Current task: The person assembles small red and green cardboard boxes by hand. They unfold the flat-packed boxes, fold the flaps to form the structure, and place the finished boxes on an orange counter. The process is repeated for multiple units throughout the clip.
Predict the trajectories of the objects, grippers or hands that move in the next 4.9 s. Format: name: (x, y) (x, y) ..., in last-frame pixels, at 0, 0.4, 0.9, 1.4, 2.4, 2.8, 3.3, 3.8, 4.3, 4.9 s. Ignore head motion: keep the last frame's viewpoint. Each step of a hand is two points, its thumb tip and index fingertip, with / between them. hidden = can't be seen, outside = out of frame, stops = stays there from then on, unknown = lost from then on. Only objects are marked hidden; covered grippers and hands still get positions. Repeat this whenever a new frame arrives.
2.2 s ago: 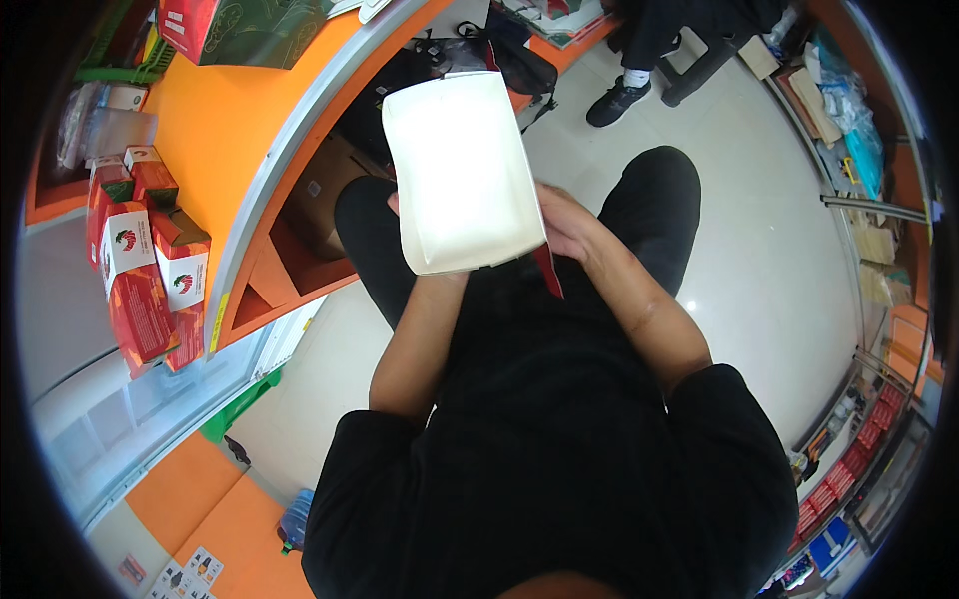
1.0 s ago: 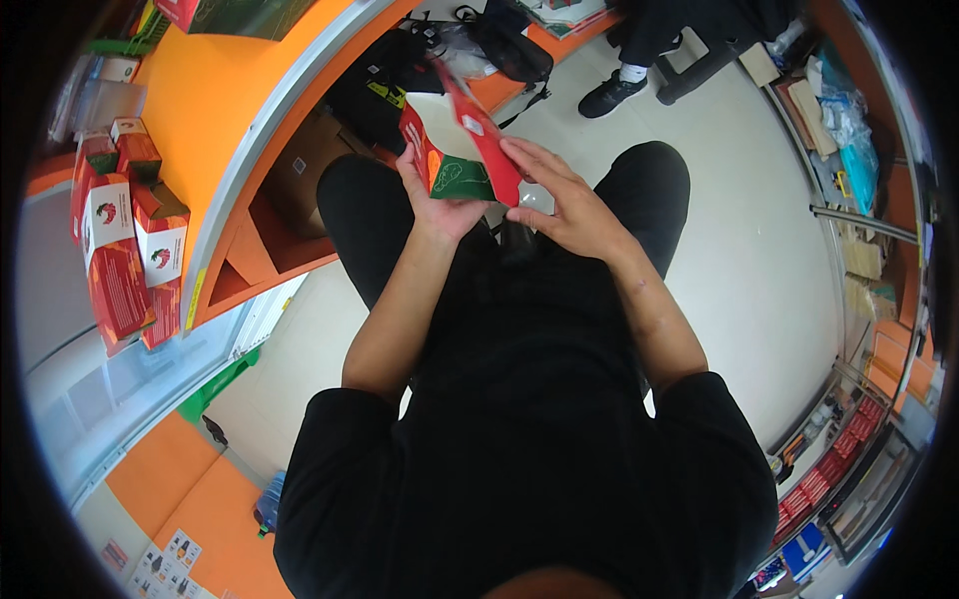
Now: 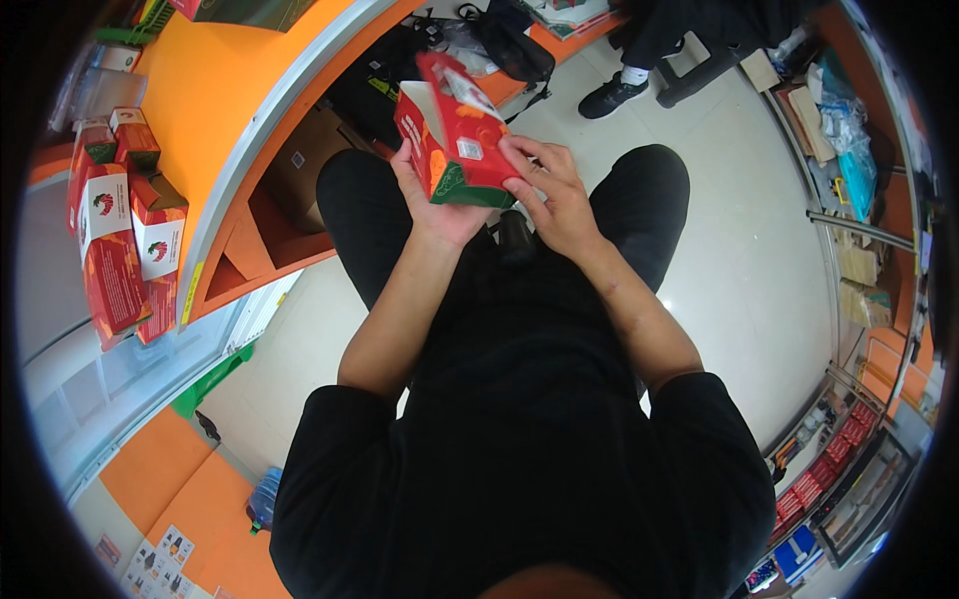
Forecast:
red and green cardboard box: (457, 138) (482, 163) (486, 197) (481, 244) (496, 159) (501, 171) (477, 232) (274, 214) (95, 202) (95, 206)
left hand: (405, 135)/(467, 109) (435, 158)/(474, 147) (425, 204)/(468, 189) (477, 226)/(464, 140) (483, 175)/(442, 140) (465, 165)/(433, 148) (408, 207)/(405, 205) (134, 386)/(110, 312) (45, 298)/(77, 281) (51, 307)/(70, 288)
right hand: (506, 186)/(502, 145) (522, 167)/(534, 96) (525, 207)/(545, 106) (500, 183)/(499, 158) (583, 114)/(564, 99) (569, 133)/(556, 122) (516, 186)/(509, 147) (88, 98)/(154, 49) unknown

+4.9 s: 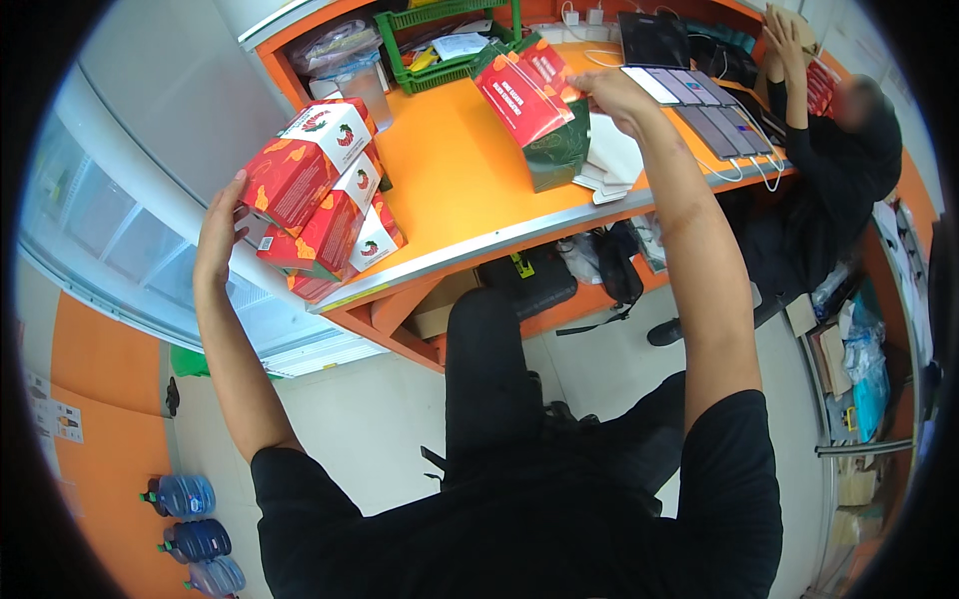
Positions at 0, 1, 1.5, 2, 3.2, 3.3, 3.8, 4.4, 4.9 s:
red and green cardboard box: (527, 93) (755, 310) (600, 397) (589, 402) (669, 321) (666, 324) (653, 327) (659, 351) (658, 353)
left hand: (240, 172)/(245, 184) (633, 249)/(635, 155) (590, 408)/(585, 398) (577, 396)/(560, 404) (637, 327)/(627, 310) (638, 325)/(634, 320) (626, 328)/(620, 313) (622, 337)/(623, 324) (625, 339)/(632, 319)
right hand: (569, 71)/(563, 82) (801, 390)/(797, 370) (638, 379)/(626, 372) (619, 401)/(616, 395) (648, 346)/(649, 340) (644, 347)/(644, 343) (630, 345)/(627, 342) (665, 334)/(643, 340) (659, 327)/(655, 327)

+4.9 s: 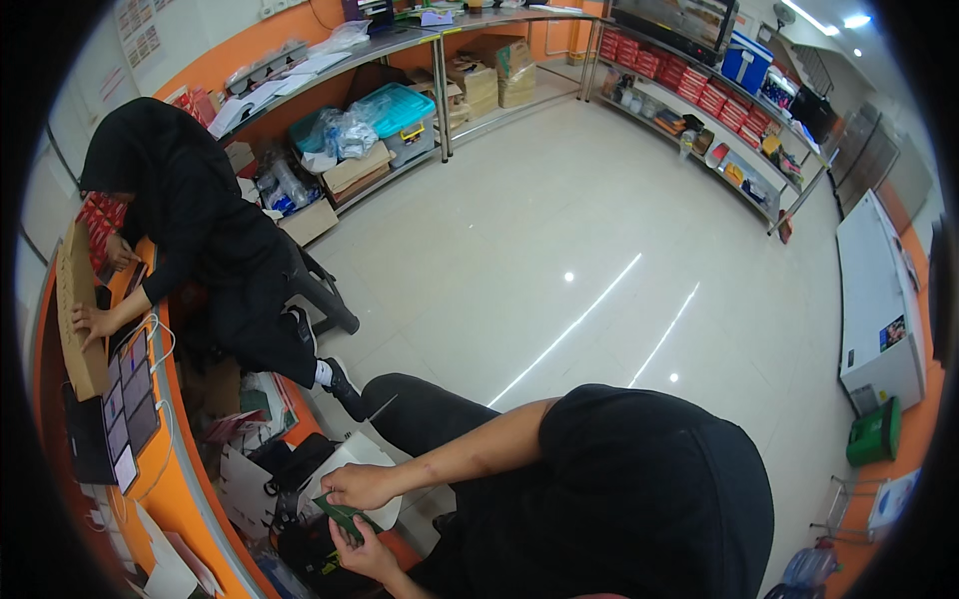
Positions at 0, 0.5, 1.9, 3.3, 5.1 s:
red and green cardboard box: (352, 494) (334, 503) (326, 508) (327, 551) (342, 581)
left hand: (353, 520)/(333, 514) (343, 524)/(318, 521) (330, 525)/(308, 527) (316, 595)/(301, 554) outside/(321, 573)
right hand: (327, 504)/(331, 497) (301, 486)/(316, 490) (322, 509)/(333, 516) (337, 436)/(332, 476) (386, 567)/(352, 568)

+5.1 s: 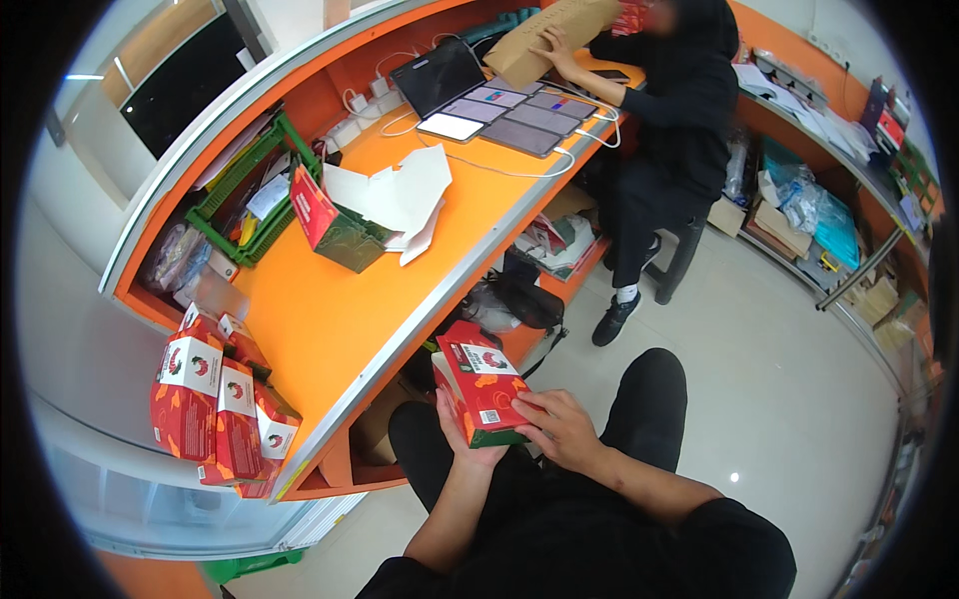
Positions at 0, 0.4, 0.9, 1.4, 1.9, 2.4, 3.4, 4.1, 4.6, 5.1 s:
red and green cardboard box: (482, 389) (523, 417) (525, 410) (518, 410) (493, 423) (496, 430) (564, 381) (542, 387) (543, 378) (551, 411)
left hand: (439, 389)/(475, 363) (500, 402)/(529, 398) (480, 390)/(516, 382) (483, 391)/(487, 364) (443, 416)/(446, 360) (475, 428)/(466, 354) (550, 388)/(546, 359) (510, 391)/(486, 381) (511, 399)/(481, 379) (537, 453)/(528, 401)
right hand: (519, 432)/(512, 401) (536, 402)/(541, 343) (550, 400)/(551, 354) (540, 370)/(535, 356) (522, 423)/(527, 341) (518, 436)/(519, 360) (613, 322)/(589, 318) (584, 343)/(570, 332) (591, 336)/(577, 319) (588, 357)/(572, 337)

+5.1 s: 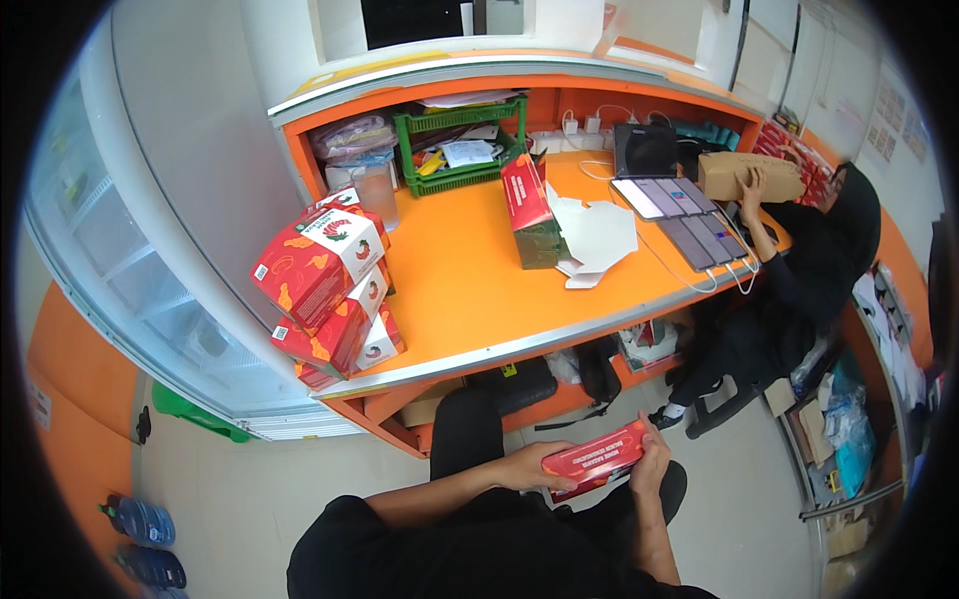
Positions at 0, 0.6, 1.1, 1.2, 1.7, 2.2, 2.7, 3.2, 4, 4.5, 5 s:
red and green cardboard box: (596, 460) (589, 429) (463, 305) (457, 298) (459, 261) (454, 278) stops
red and green cardboard box: (530, 205) (530, 205) (531, 204) (528, 204) (588, 155) (677, 421) (589, 490) (585, 491) (574, 435) (559, 419) (562, 423)
left hand: (573, 484)/(582, 443) (548, 488)/(568, 436) (434, 333)/(456, 327) (426, 323)/(451, 319) (453, 294)/(439, 293) (616, 444)/(630, 393) (571, 471)/(568, 467) (580, 463)/(568, 471) (568, 436)/(558, 424) (553, 431)/(545, 414) (548, 435)/(546, 409)
right hand: (650, 434)/(643, 414) (644, 386)/(630, 352) (555, 165)/(554, 181) (541, 168)/(539, 182) (613, 151)/(610, 151) (726, 438)/(721, 435) (631, 446)/(626, 438) (611, 454)/(614, 450) (571, 452)/(568, 450) (576, 431)/(570, 433) (584, 414)/(584, 422)

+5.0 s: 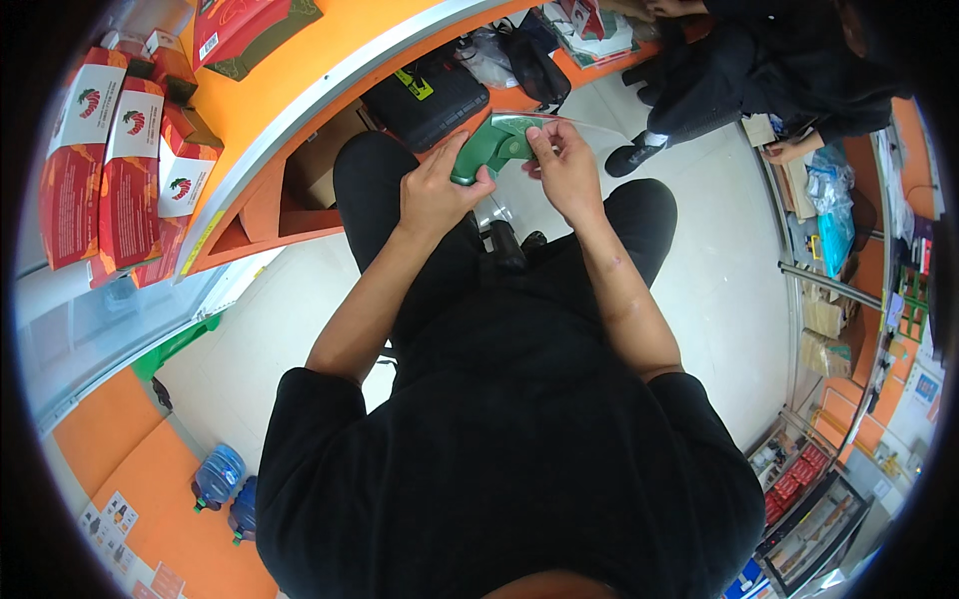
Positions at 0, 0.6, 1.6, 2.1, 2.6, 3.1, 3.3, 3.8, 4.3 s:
red and green cardboard box: (499, 147) (535, 155) (447, 166) (457, 163) (531, 231) (586, 204) (395, 151) (482, 220) (429, 199)
black smartphone: hidden hidden hidden hidden hidden (610, 357) (609, 356) (610, 346) (704, 318)
left hand: (483, 168)/(468, 133) (512, 201)/(490, 107) (376, 145)/(427, 115) (391, 147)/(450, 123) (449, 192)/(531, 171) (432, 147)/(584, 127) (243, 197)/(336, 84) (381, 219)/(464, 160) (357, 189)/(399, 167)
right hand: (528, 129)/(530, 139) (556, 123)/(577, 138) (603, 348)/(593, 345) (597, 350)/(601, 331) (595, 343)/(603, 339) (622, 374)/(624, 365) (626, 363)/(630, 334) (607, 376)/(620, 321) (710, 371)/(693, 303)

